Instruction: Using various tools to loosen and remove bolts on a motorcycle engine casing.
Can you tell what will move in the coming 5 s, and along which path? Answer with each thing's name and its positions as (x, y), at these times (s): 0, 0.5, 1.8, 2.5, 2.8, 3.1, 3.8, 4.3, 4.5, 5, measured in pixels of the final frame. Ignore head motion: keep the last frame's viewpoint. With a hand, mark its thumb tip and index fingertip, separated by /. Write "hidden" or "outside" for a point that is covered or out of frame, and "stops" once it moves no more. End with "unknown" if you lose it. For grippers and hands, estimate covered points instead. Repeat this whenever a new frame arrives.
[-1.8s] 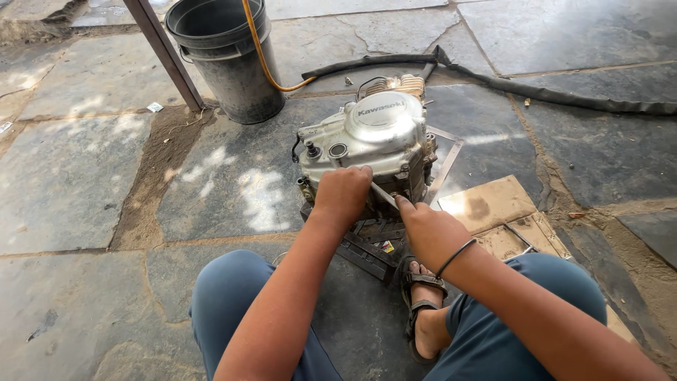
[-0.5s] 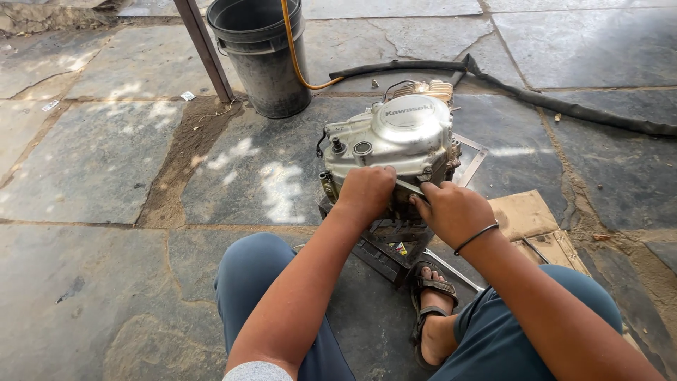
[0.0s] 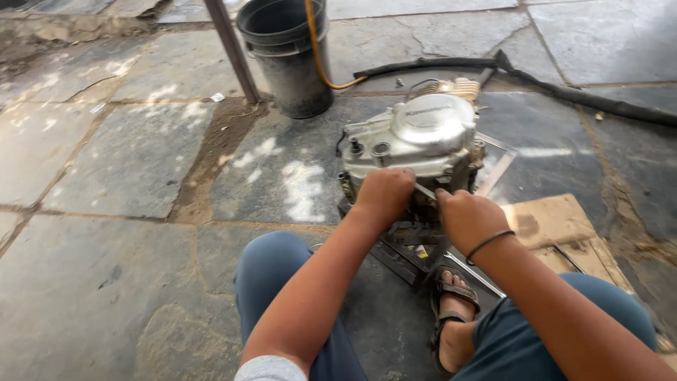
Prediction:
right hand: (445, 206)/(440, 198) (436, 203)/(432, 194) (428, 212)/(430, 194) stops

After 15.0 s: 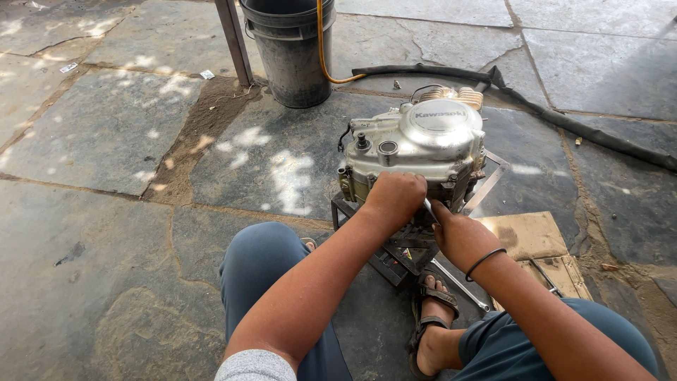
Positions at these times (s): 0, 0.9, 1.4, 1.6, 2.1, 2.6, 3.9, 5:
silver ring spanner: (429, 207) (429, 207) (429, 208) (429, 207) (429, 208) (429, 208) (434, 211) (427, 227)
right hand: (438, 228)/(434, 201) (437, 228)/(434, 201) (438, 228)/(433, 200) (437, 228)/(433, 200) (437, 228)/(433, 200) (437, 228)/(433, 201) (445, 237)/(439, 207) (420, 234)/(410, 230)

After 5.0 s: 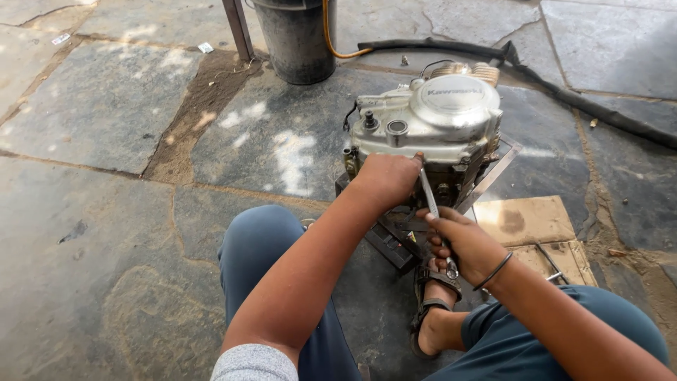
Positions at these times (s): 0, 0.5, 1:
silver ring spanner: (435, 215) (426, 219) (416, 210)
left hand: (409, 173)/(410, 166) (404, 183)/(424, 163) (408, 176)/(424, 158)
right hand: (427, 221)/(417, 217) (422, 210)/(409, 222) (407, 202)/(397, 217)

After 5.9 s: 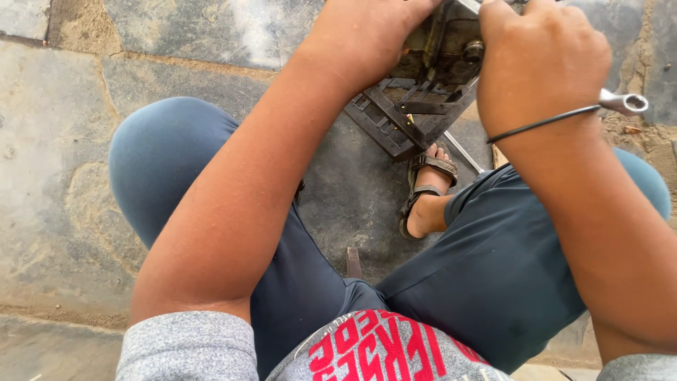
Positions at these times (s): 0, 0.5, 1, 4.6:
silver ring spanner: (524, 38) outside (664, 201) hidden
dark T-handle socket wrench: hidden hidden (621, 167) outside
right hand: (514, 49)/(499, 29) outside (676, 184)/(666, 186) outside

